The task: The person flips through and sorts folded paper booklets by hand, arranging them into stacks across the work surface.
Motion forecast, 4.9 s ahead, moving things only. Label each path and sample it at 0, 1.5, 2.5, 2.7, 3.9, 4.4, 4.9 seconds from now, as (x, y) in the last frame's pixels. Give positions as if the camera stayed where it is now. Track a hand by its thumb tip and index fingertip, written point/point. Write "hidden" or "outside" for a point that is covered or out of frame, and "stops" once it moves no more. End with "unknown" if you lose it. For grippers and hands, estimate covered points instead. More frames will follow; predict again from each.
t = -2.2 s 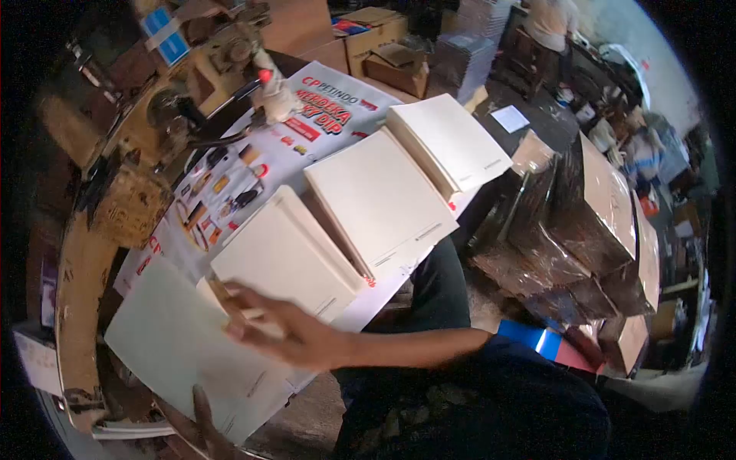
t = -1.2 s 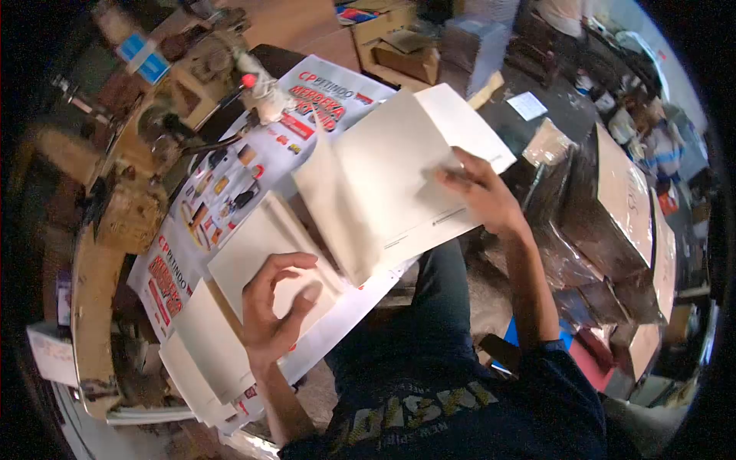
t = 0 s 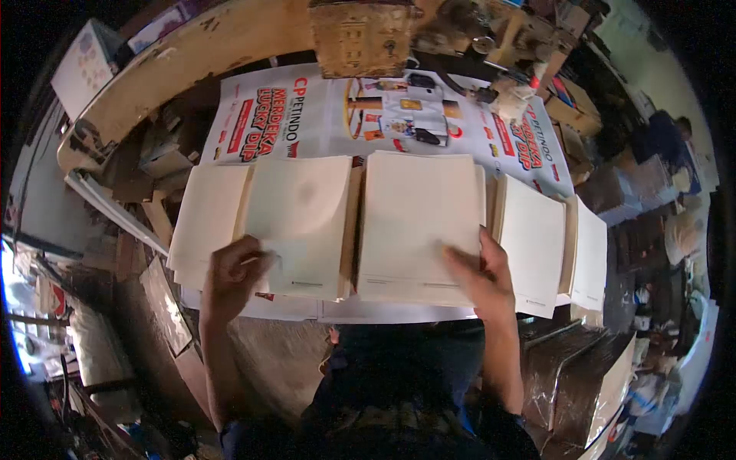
cream folded booklet set: (419, 228) (215, 216) (208, 224) (208, 224) (208, 224) hidden hidden
cream folded booklet set: (589, 255) (589, 255) (595, 262) (536, 248) (399, 221) (254, 238) (207, 227)
cream folded booklet set: hidden hidden hidden (590, 255) (590, 255) (590, 255) (563, 275)
left hand: (265, 262)/(261, 254) (213, 207)/(199, 186) (540, 285)/(529, 279) (480, 300)/(477, 271) (232, 254)/(231, 242) (239, 251)/(220, 212) (559, 267)/(557, 249)
right hand: (449, 247)/(455, 220) (575, 283)/(579, 270) (623, 293)/(631, 285) (578, 276)/(581, 262) (429, 239)/(430, 216) (316, 262)/(318, 215) (593, 320)/(599, 313)

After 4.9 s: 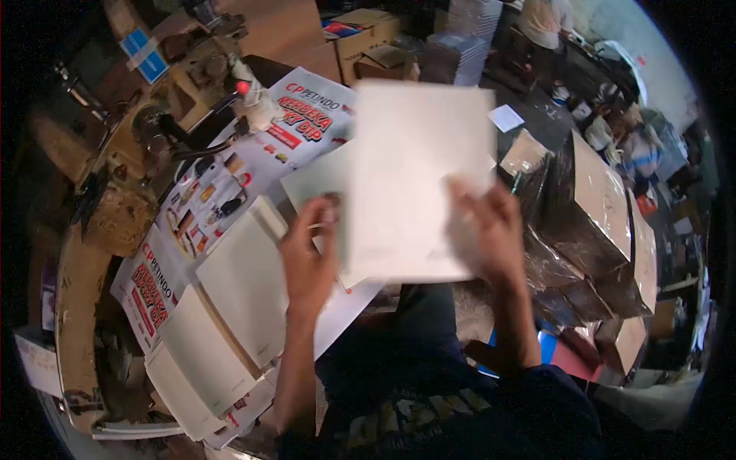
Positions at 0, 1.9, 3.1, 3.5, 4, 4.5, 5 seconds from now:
cream folded booklet set: (420, 182) (261, 274) (180, 387) (174, 394) stops
cream folded booklet set: hidden (425, 143) (425, 143) (425, 143) (438, 140) (361, 192) (310, 221)
left hand: (335, 221)/(331, 203) (196, 400)/(195, 401) (173, 409)/(164, 406) (250, 285)/(243, 272) (393, 223)/(380, 225) (312, 325)/(281, 290) (211, 373)/(199, 358)
right hand: (452, 205)/(456, 190) (260, 260)/(254, 256) (264, 343)/(252, 332) (462, 137)/(473, 127) (479, 141)/(480, 126) (412, 183)/(408, 166) (349, 215)/(344, 194)

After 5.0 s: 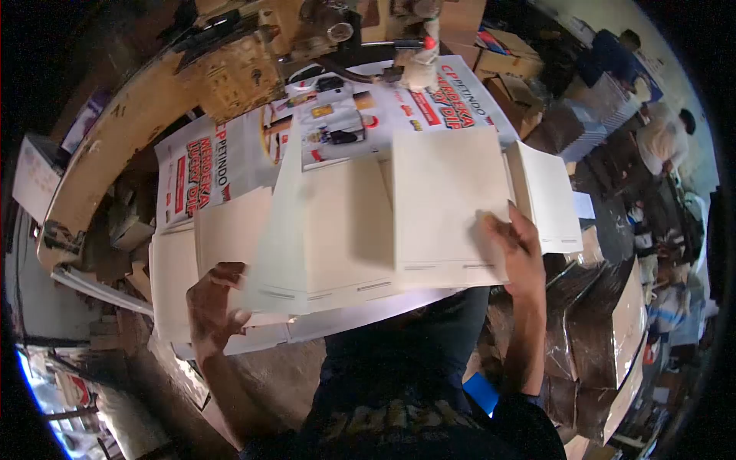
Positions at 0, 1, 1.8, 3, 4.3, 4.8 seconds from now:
cream folded booklet set: (451, 207) (252, 247) (350, 192) (173, 285) stops
cream folded booklet set: (547, 198) (547, 198) (547, 198) (551, 272) (420, 212) (360, 229)
left hand: (259, 299)/(248, 274) (148, 320)/(155, 299) (331, 245)/(322, 217) (503, 252)/(495, 251) (283, 347)/(261, 284) (229, 305)/(223, 309)
right hand: (486, 225)/(486, 202) (262, 267)/(273, 229) (487, 295)/(464, 256) (589, 297)/(586, 286) (469, 208)/(445, 197) (376, 226)/(374, 204)

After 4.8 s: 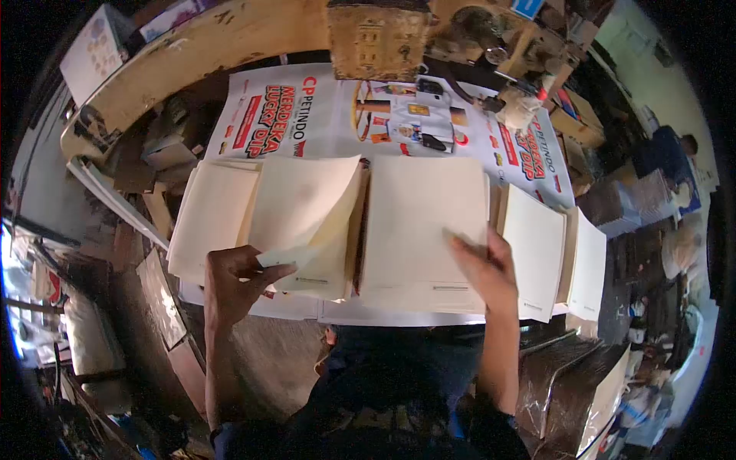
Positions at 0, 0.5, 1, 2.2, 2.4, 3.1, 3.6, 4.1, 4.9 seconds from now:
cream folded booklet set: (425, 235) (311, 223) (204, 215) (220, 223) (220, 223) (220, 223) (220, 223) (220, 223) hidden
cream folded booklet set: (587, 264) (587, 264) (587, 264) (587, 266) (594, 269) (535, 249) (525, 242) (424, 234) (250, 227)
left hand: (282, 264)/(271, 267) (223, 232)/(229, 221) (177, 236)/(161, 229) (547, 313)/(547, 298) (555, 300)/(548, 294) (457, 298)/(455, 267) (377, 292)/(368, 266) (315, 287)/(301, 241) (238, 244)/(205, 210)
right hand: (460, 239)/(462, 218) (327, 234)/(348, 201) (299, 303)/(295, 290) (600, 291)/(611, 290) (611, 289)/(620, 284) (574, 270)/(564, 260) (556, 266)/(559, 250) (466, 252)/(470, 232) (323, 257)/(312, 223)

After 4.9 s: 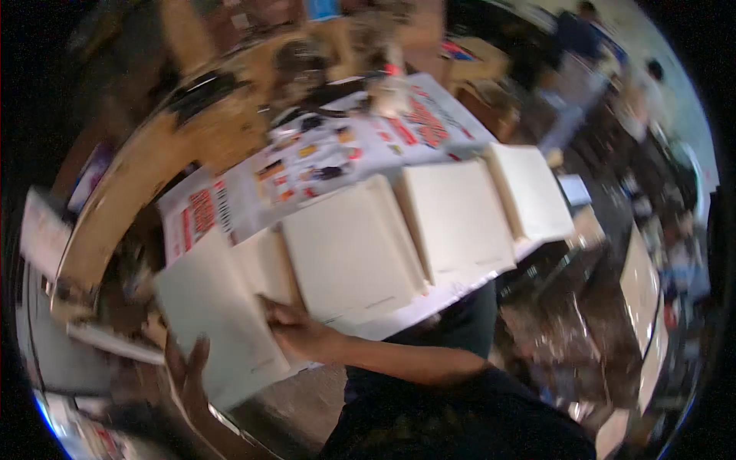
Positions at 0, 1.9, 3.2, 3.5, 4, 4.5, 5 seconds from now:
cream folded booklet set: (219, 320) (183, 324) (183, 324) hidden hidden hidden hidden
cream folded booklet set: (531, 191) (437, 223) (208, 317) (195, 327) (210, 328) stops
left hand: (205, 337)/(176, 323) (304, 331)/(286, 301) (199, 340)/(186, 332) (181, 356)/(169, 352) (262, 194)/(258, 185) (360, 151)/(350, 151) (353, 150)/(350, 147)
right hand: (260, 320)/(246, 298) (485, 214)/(465, 202) (243, 331)/(238, 291) (281, 391)/(270, 378) (437, 321)/(437, 313) (472, 292)/(484, 278) (472, 288)/(486, 275)

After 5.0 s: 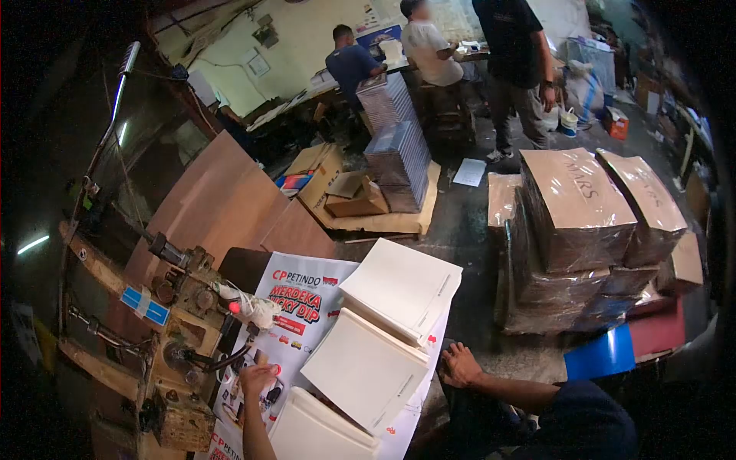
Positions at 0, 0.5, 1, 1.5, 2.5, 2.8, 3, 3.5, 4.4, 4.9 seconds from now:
left hand: (274, 366)/(271, 364) (273, 367)/(268, 362) (261, 366)/(263, 363) (260, 373)/(258, 365) (244, 404)/(238, 395) (310, 455)/(301, 443) outside/(331, 457) outside outside/(319, 456) outside
right hand: (444, 372)/(445, 352) (443, 370)/(445, 351) (442, 372)/(444, 350) (443, 375)/(444, 349) (471, 390)/(463, 379) outside/(363, 450) outside/(325, 446) outside (386, 441)/(378, 432) (364, 450)/(351, 441)

